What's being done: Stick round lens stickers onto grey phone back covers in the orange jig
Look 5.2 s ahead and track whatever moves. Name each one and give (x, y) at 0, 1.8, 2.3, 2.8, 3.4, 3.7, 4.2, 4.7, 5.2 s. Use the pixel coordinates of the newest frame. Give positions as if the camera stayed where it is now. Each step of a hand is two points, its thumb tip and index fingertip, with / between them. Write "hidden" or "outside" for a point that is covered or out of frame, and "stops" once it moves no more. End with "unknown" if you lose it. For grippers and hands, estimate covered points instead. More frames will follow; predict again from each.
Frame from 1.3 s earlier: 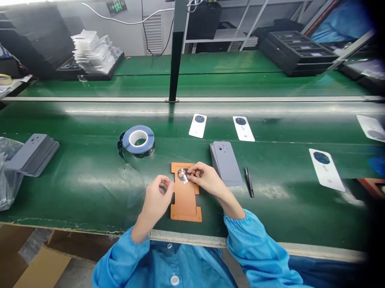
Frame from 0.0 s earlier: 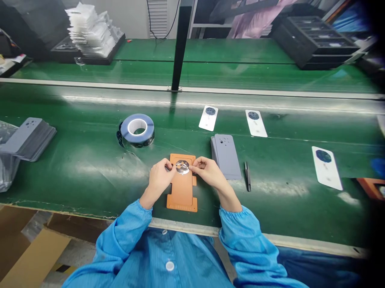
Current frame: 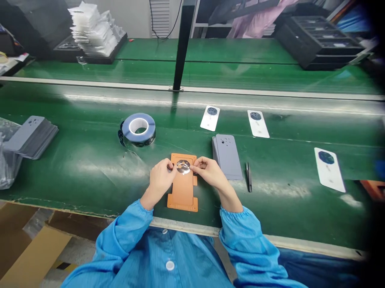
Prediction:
grey and white phone back cover: (229, 156) hidden hidden (238, 156) (217, 163) (185, 174) (184, 178) (186, 176) (185, 174)
left hand: (174, 168)/(171, 171) (127, 216)/(127, 210) (105, 220)/(105, 218) (76, 237)/(65, 228) (163, 181)/(163, 171) (173, 185)/(169, 164) (178, 191)/(171, 164) (178, 191)/(173, 167) (169, 177)/(170, 171)

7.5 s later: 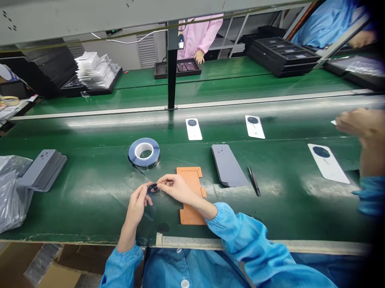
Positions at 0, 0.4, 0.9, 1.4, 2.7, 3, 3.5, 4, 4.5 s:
round black lens sticker: (153, 189) (186, 182) (189, 181) stops
grey and white phone back cover: (229, 165) (229, 165) (229, 165) (229, 165) (229, 165) (229, 165) (229, 165) (231, 164) (197, 190)
left hand: (146, 185)/(152, 184) (168, 191)/(167, 186) (182, 181)/(180, 181) (183, 181)/(180, 181) (183, 182)/(181, 181) (183, 182)/(181, 181) (182, 181)/(180, 181) (178, 182)/(178, 182) (187, 202)/(178, 184)
right hand: (157, 186)/(157, 186) (189, 181)/(190, 182) (195, 178)/(194, 178) (196, 176)/(196, 177) (195, 178)/(198, 176) (197, 178)/(198, 176) (206, 176)/(203, 173) (223, 149)/(223, 142) (198, 173)/(196, 168)

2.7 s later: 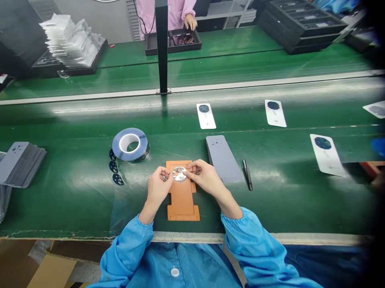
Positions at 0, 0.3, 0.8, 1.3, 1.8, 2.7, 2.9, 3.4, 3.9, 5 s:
round black lens sticker: (179, 174) (180, 174) (178, 174) (178, 174) (178, 174) hidden hidden hidden (162, 176) (158, 112)
grey and white phone back cover: (224, 158) (224, 158) (224, 158) (224, 156) (184, 189) (182, 191) (180, 192) (172, 196) (163, 193) (160, 120)
left hand: (171, 176)/(169, 175) (171, 177)/(169, 176) (171, 176)/(169, 175) (166, 177)/(166, 176) (173, 199)/(166, 179) (175, 201)/(168, 178) (177, 202)/(168, 178) (162, 191)/(161, 180) (157, 192)/(157, 179) (115, 189)/(118, 182)
right hand: (184, 172)/(188, 170) (186, 173)/(189, 170) (196, 170)/(193, 167) (217, 141)/(218, 132) (185, 170)/(184, 164) (167, 189)/(166, 173) (174, 186)/(173, 173) (183, 203)/(178, 188) (171, 198)/(168, 183) (164, 130)/(166, 124)

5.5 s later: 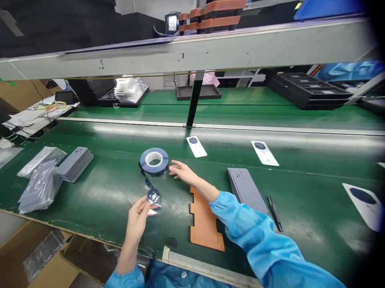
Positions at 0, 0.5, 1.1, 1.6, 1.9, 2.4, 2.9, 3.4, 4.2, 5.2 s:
round black lens sticker: (154, 196) (171, 200) (204, 197) stops
round black lens sticker: (149, 184) (149, 188) (149, 194) stops
left hand: (153, 201)/(151, 196) (164, 201)/(161, 194) (195, 197)/(193, 194) stops
right hand: (169, 169)/(168, 163) (179, 196)/(177, 199) (212, 200)/(207, 196) (212, 201)/(206, 196) (212, 201)/(205, 196) (213, 198)/(208, 194) (212, 200)/(207, 196) (213, 199)/(206, 194) (213, 200)/(206, 195) (226, 196)/(223, 191)

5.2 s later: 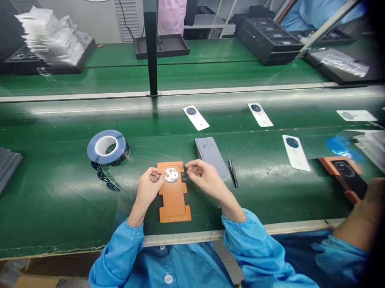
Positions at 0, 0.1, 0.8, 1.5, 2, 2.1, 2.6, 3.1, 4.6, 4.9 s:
round black lens sticker: (171, 175) (171, 175) (171, 175) hidden hidden hidden (154, 176) (147, 140) (171, 112) (171, 112)
grey and white phone back cover: (212, 156) (212, 156) (188, 180) (172, 192) (173, 191) (173, 191) (154, 195) (151, 154) (177, 119) (177, 119)
round black lens sticker: (112, 186) (112, 186) (112, 186) (112, 186) (112, 186) (112, 186) (112, 186) (112, 186) (162, 178) (170, 176)
left hand: (162, 177)/(160, 174) (161, 178)/(160, 174) (159, 198)/(155, 179) (171, 205)/(159, 180) (170, 204)/(159, 179) (170, 202)/(158, 178) (152, 192)/(151, 180) (121, 192)/(109, 180) (133, 197)/(134, 195) (159, 180)/(159, 180)
right hand: (190, 170)/(187, 165) (196, 162)/(193, 156) (192, 157)/(192, 149) (171, 185)/(164, 175) (169, 184)/(168, 173) (176, 185)/(176, 174) (172, 202)/(165, 189) (162, 159)/(158, 151) (166, 180)/(167, 179) (175, 177)/(176, 173)

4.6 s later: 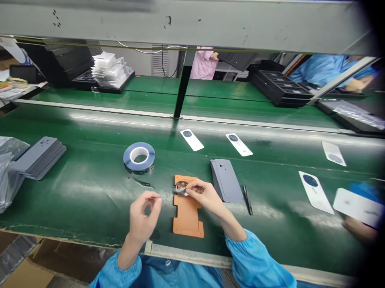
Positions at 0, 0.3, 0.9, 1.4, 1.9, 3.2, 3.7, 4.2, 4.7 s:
grey and white phone back cover: (227, 179) (227, 179) (227, 179) (227, 179) (227, 179) (227, 179) (229, 180) (195, 201) (187, 204)
left hand: (159, 198)/(158, 197) (178, 191)/(177, 190) (181, 187)/(178, 188) (181, 187)/(178, 188) (180, 188)/(178, 188) (179, 189)/(178, 189) (175, 199)/(175, 196) (179, 214)/(173, 192) (183, 218)/(176, 194)
right hand: (185, 190)/(186, 191) (193, 190)/(194, 187) (193, 188)/(194, 187) (193, 190)/(193, 188) (193, 189)/(196, 188) (207, 185)/(205, 183) (228, 166)/(228, 158) (200, 188)/(195, 179) (192, 194)/(187, 180)

